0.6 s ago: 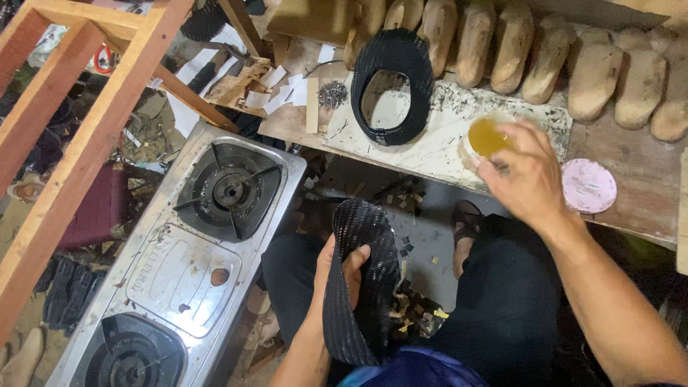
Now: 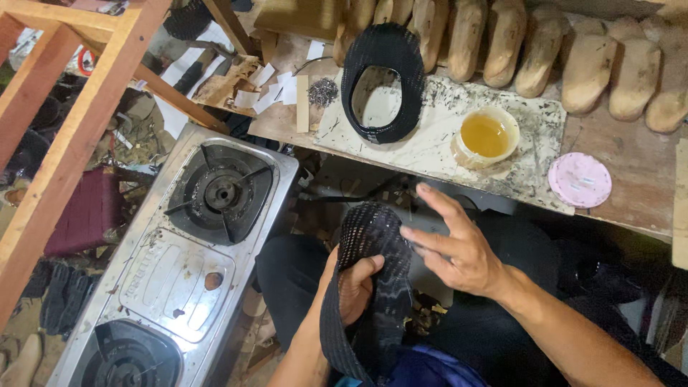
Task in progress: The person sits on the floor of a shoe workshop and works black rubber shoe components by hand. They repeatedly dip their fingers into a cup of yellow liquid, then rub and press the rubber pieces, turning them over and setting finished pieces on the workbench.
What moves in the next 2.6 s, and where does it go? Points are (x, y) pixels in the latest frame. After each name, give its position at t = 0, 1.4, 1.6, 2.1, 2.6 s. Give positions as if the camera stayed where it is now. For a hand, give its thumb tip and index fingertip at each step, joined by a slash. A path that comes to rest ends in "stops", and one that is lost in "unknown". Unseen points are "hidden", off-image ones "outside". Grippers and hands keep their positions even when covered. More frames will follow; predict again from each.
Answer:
left hand: (380, 258)/(382, 233) (368, 244)/(375, 237) (375, 247)/(383, 239) (384, 259)/(384, 281) (374, 239)/(381, 235)
right hand: (423, 249)/(405, 234) (467, 170)/(477, 159) (433, 239)/(430, 218) (421, 258)/(401, 243) (425, 270)/(410, 251)

